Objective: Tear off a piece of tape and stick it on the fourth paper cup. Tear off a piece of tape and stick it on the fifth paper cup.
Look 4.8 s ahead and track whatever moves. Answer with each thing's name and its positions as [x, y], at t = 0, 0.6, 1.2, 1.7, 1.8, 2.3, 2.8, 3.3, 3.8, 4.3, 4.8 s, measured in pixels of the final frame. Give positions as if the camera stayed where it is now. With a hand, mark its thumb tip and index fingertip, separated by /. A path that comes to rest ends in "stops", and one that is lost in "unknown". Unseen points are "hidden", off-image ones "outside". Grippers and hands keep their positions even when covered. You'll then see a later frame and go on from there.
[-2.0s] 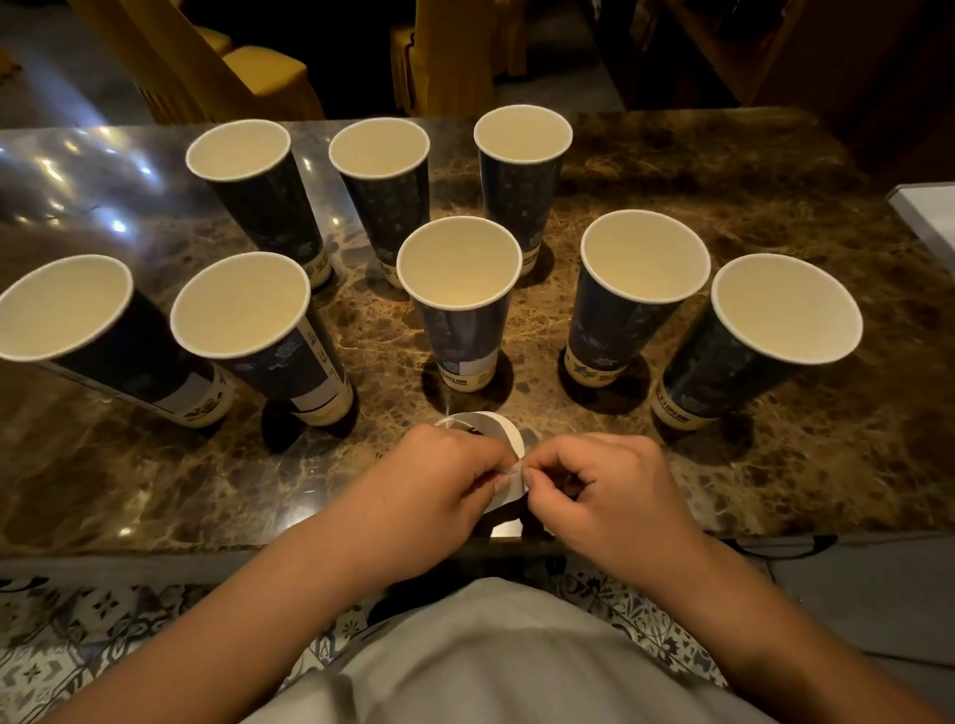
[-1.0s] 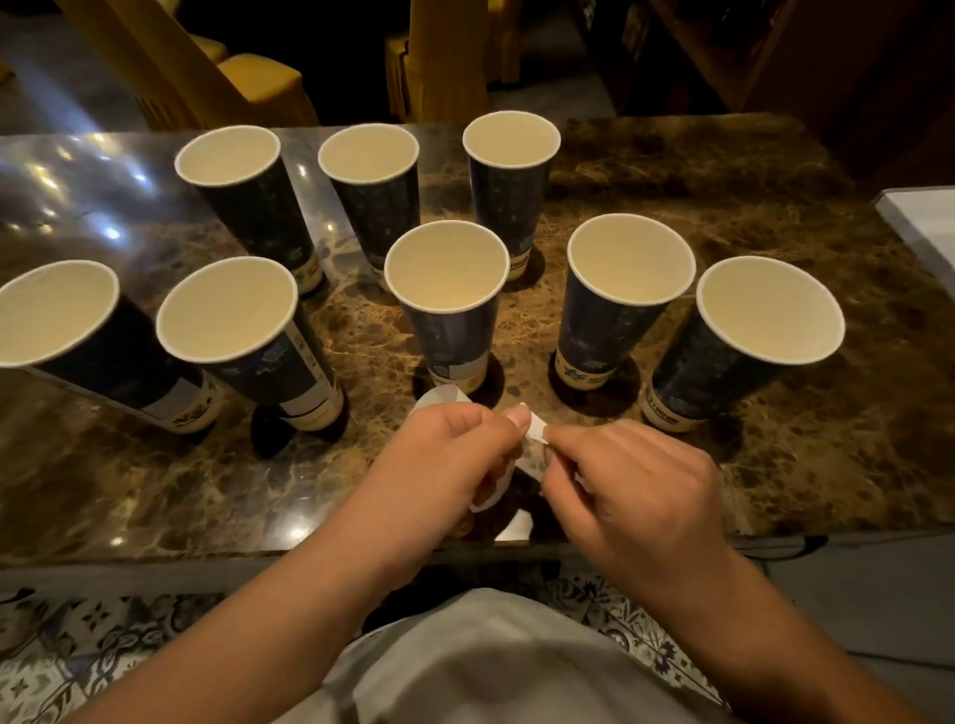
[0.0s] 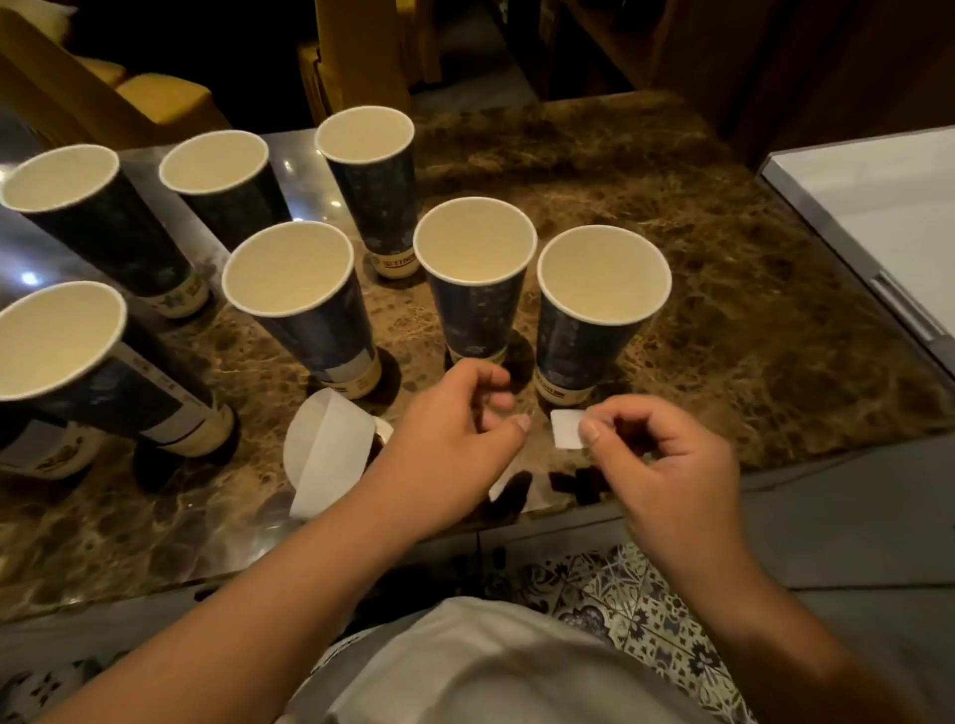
blue paper cup: [594, 311] [619, 319] [603, 362] [586, 369] [594, 374] [610, 364] [662, 315] stops
roll of white label tape: [337, 452] [337, 452] [337, 452] [337, 452] [337, 452] [337, 452] [362, 461] [369, 463] [359, 485] [367, 477] [365, 471]
small white sticker: [569, 428] [675, 429] [628, 418] [581, 436] [581, 442] [590, 444] [600, 373] stops
left hand: [531, 413]/[521, 375] [632, 386]/[591, 322] [616, 436]/[591, 374] [568, 451]/[573, 373] [573, 459]/[580, 373] [592, 440]/[577, 373] [318, 380]/[317, 384] [329, 424]/[330, 405] [288, 502]/[312, 416] [304, 458]/[311, 463] [317, 460]/[320, 455]
right hand: [584, 424]/[580, 421] [676, 432]/[686, 417] [621, 416]/[635, 414] [560, 440]/[596, 390] [585, 446]/[583, 384] [591, 443]/[607, 375] [603, 373]/[664, 326] [486, 458]/[498, 390] [334, 436]/[327, 414] [339, 438]/[338, 398] [348, 449]/[334, 450]

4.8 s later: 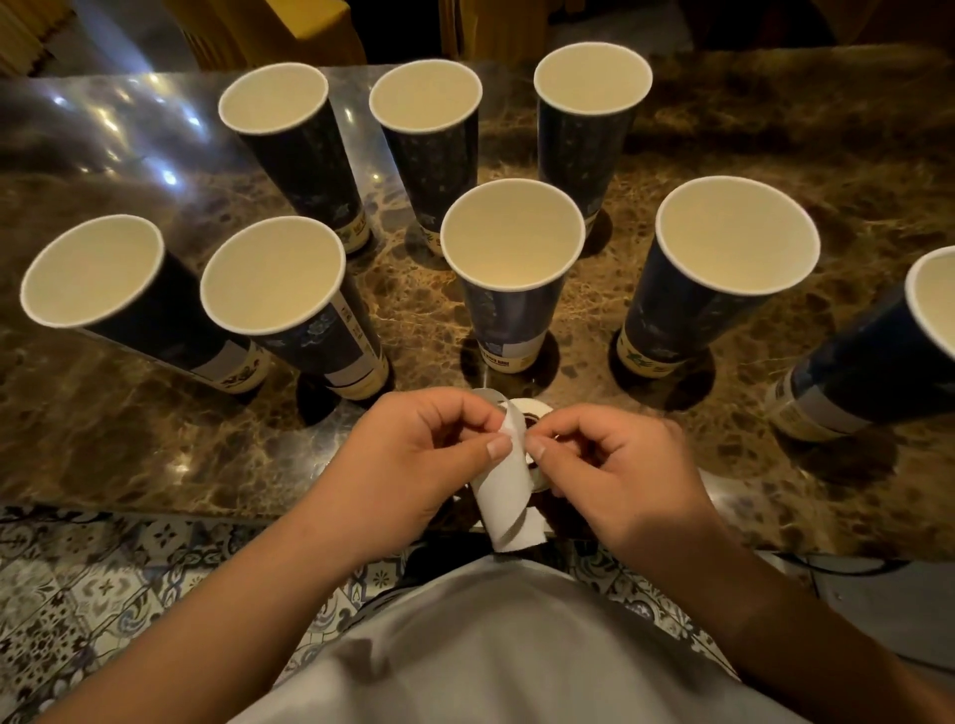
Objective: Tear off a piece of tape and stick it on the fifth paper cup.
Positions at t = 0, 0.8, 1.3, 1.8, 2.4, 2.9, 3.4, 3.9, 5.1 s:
blue paper cup: [710, 275] [710, 275] [710, 275] [710, 275] [710, 275] [710, 275] [710, 275] [720, 276] [771, 261]
roll of white label tape: [515, 452] [519, 456] [523, 461] [522, 448] [540, 478] [558, 468] stops
small white sticker: hidden hidden hidden [569, 409] [626, 380] [664, 414] [677, 417] [687, 377] [699, 362]
left hand: [506, 447]/[516, 446] [519, 474]/[548, 469] [513, 440]/[557, 422] [477, 419]/[532, 376] [589, 374]/[593, 410] [665, 411]/[679, 371] [677, 401]/[682, 331] [684, 397]/[672, 230] [765, 318]/[730, 214]
right hand: [532, 440]/[522, 440] [531, 463]/[518, 456] [566, 425]/[555, 436] [598, 402]/[587, 414] [657, 408]/[638, 394] [701, 467]/[719, 395] [707, 416]/[704, 399] [720, 385]/[718, 376] [728, 366]/[727, 359]

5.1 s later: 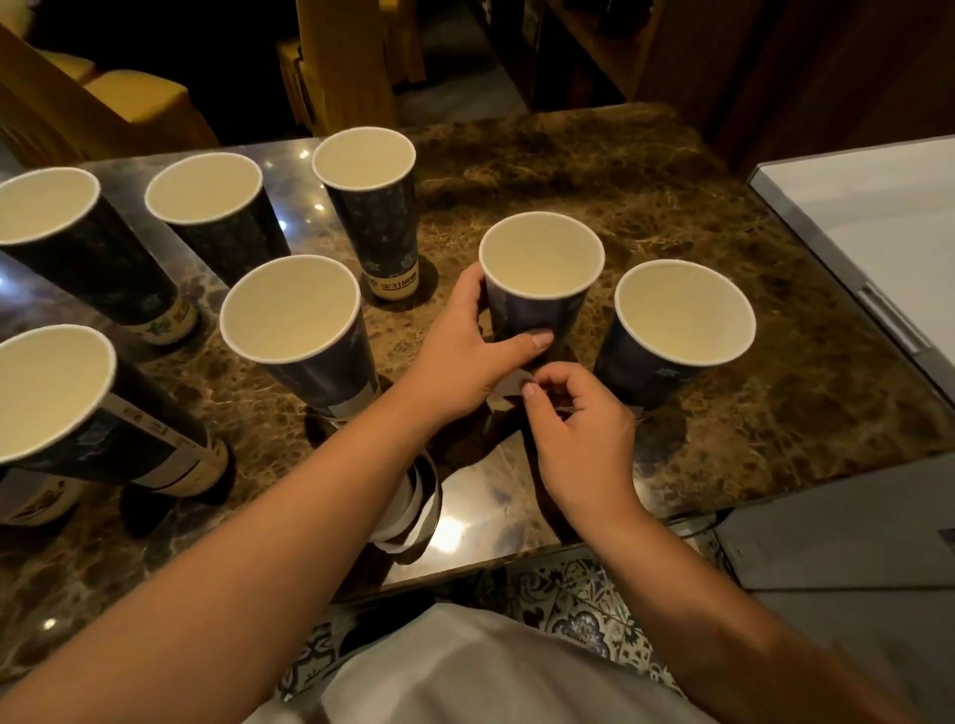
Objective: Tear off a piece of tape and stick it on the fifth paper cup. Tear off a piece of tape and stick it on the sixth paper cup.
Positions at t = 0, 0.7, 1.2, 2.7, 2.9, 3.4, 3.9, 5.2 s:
blue paper cup: [537, 291] [468, 350] [478, 389] [496, 338] stops
roll of white label tape: [403, 511] [403, 511] [403, 511] [383, 495] [375, 486] [358, 494] [300, 532] [246, 506]
small white sticker: [513, 384] [500, 390] [493, 436] [498, 406] stops
left hand: [544, 338]/[503, 257] [503, 407]/[456, 309] [492, 434]/[469, 326] [392, 467]/[386, 403] [382, 548]/[382, 496] [353, 534]/[359, 527] [270, 572]/[285, 505] [220, 542]/[232, 509]
right hand: [530, 384]/[526, 379] [492, 391]/[504, 383] [497, 419]/[505, 405] [464, 483]/[460, 452] [407, 509]/[403, 474] [382, 505]/[384, 478] [281, 564]/[301, 466] [220, 545]/[241, 503]

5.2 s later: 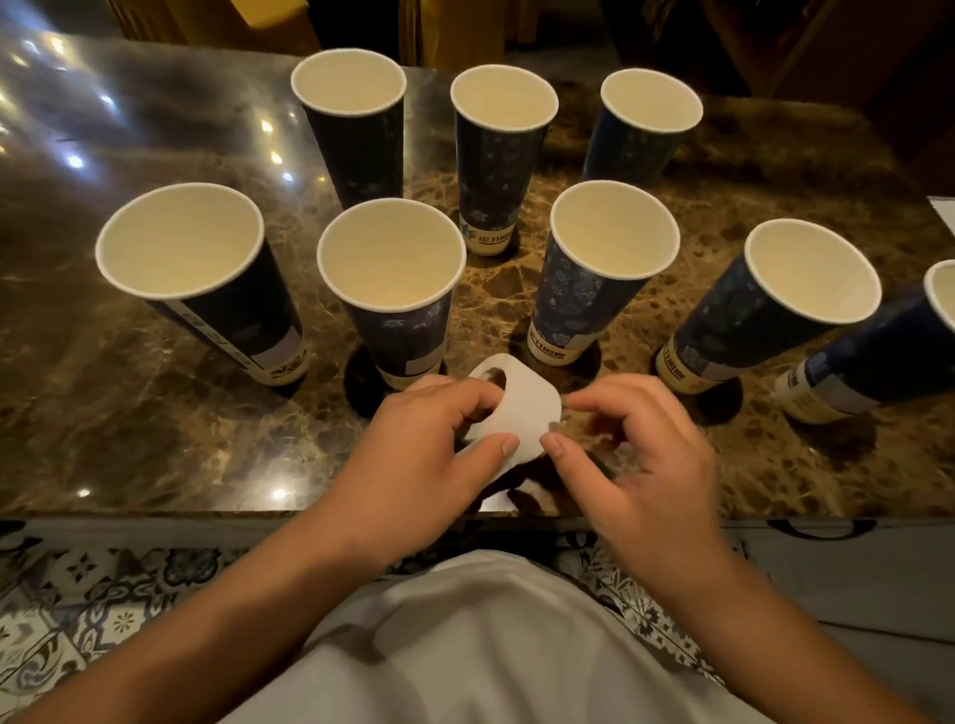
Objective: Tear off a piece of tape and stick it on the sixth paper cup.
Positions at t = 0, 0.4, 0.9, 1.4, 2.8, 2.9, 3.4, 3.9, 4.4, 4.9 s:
roll of white label tape: [513, 408] [503, 423] [495, 426] [497, 435] [489, 443] [490, 444] [497, 440] [503, 407] [507, 375] [486, 394]
small white sticker: hidden hidden hidden hidden hidden hidden [530, 419] [584, 376] [576, 370] [545, 366]
left hand: [512, 432]/[517, 406] [524, 445]/[528, 415] [521, 444]/[514, 417] [511, 430]/[514, 388] [499, 426]/[513, 395] [499, 426]/[514, 394] [499, 426]/[515, 373] [500, 419]/[528, 374] [538, 440]/[545, 395] [521, 376]/[519, 394]
right hand: [546, 432]/[556, 400] [523, 435]/[530, 415] [523, 429]/[521, 418] [519, 437]/[513, 397] [521, 437]/[521, 446] [522, 437]/[523, 446] [546, 416]/[545, 433] [613, 377]/[603, 388] [605, 382]/[591, 371] [581, 398]/[602, 315]

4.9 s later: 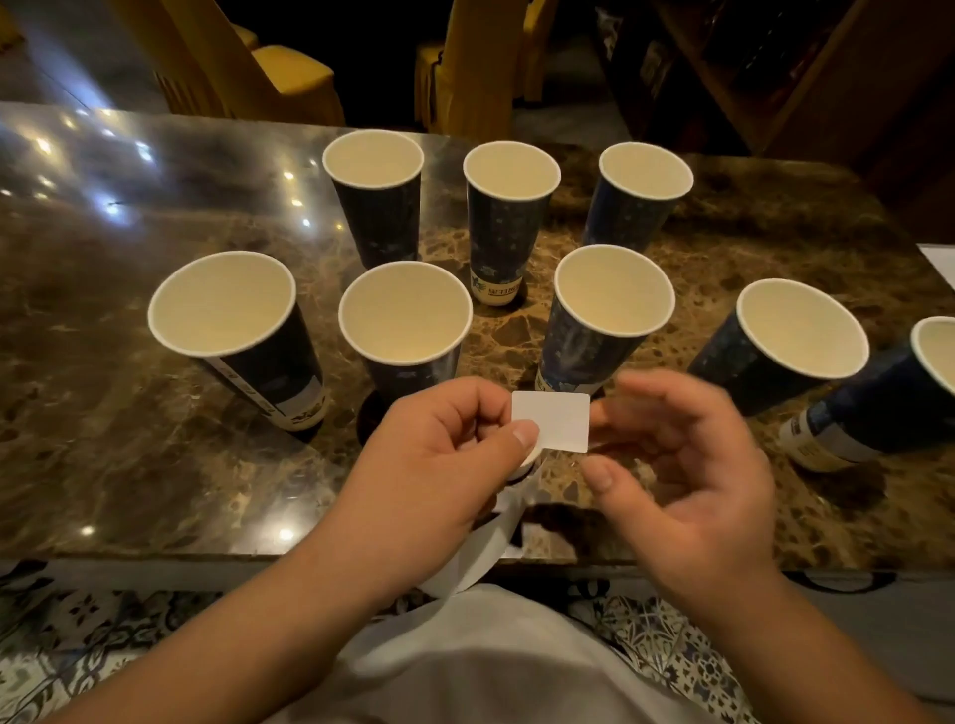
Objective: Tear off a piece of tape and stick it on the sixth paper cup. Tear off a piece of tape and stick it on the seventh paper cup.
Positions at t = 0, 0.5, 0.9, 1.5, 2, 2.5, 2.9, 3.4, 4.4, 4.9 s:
blue paper cup: [376, 197] [376, 197] [376, 200] [381, 77] [368, 144] [393, 124] [429, 114] outside [328, 212] [337, 212]
small white sticker: [551, 419] [504, 314] [431, 291] [447, 144] [339, 61] [439, 125] [436, 130] [421, 62] [336, 260] [342, 265]
left hand: [528, 429]/[526, 446] [440, 355]/[447, 293] [360, 193]/[366, 126] outside outside/[388, 6] [456, 190]/[392, 16] [455, 180]/[454, 75] [457, 100]/outside [337, 268]/[332, 195] unknown
right hand: [583, 452]/[601, 375] [534, 318]/[529, 314] [466, 296]/[452, 292] [493, 171]/[484, 154] [398, 136]/[406, 106] [437, 147]/[455, 126] [487, 82]/[495, 98] [449, 79]/outside [459, 239]/[456, 207] [562, 364]/[555, 337]

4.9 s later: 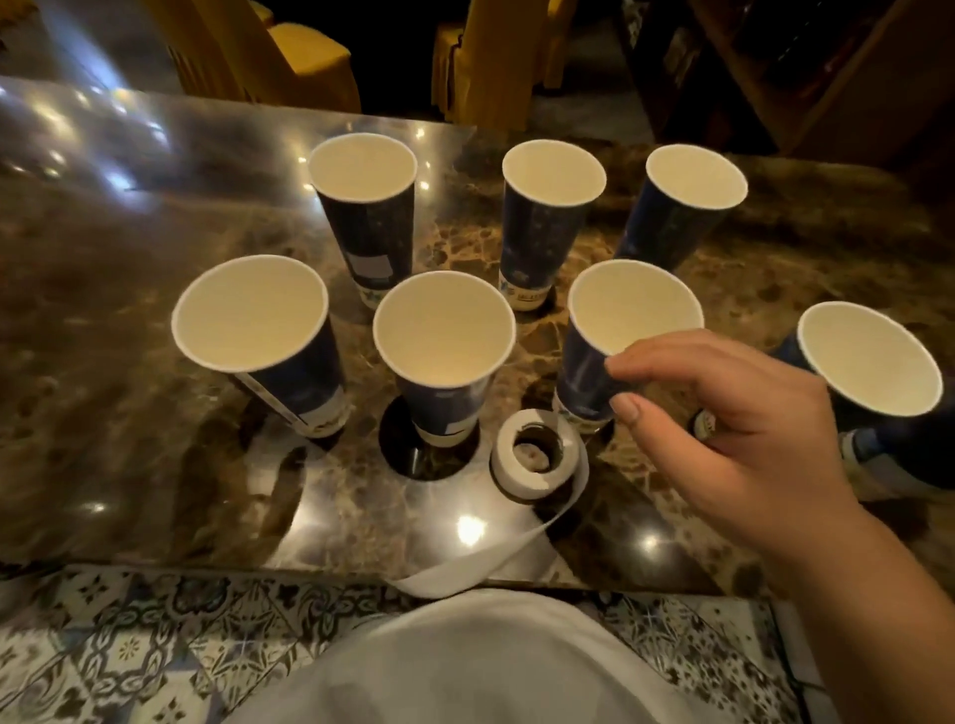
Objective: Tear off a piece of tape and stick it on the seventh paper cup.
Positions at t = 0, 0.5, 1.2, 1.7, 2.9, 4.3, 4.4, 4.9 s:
roll of white label tape: [536, 455] [536, 455] [555, 474] [593, 503] [553, 487] [532, 478] stops
right hand: [616, 393]/[610, 364] [626, 373]/[616, 350] [647, 476]/[633, 458] [616, 521]/[630, 448] [608, 453]/[585, 443] [555, 502]/[547, 492] stops

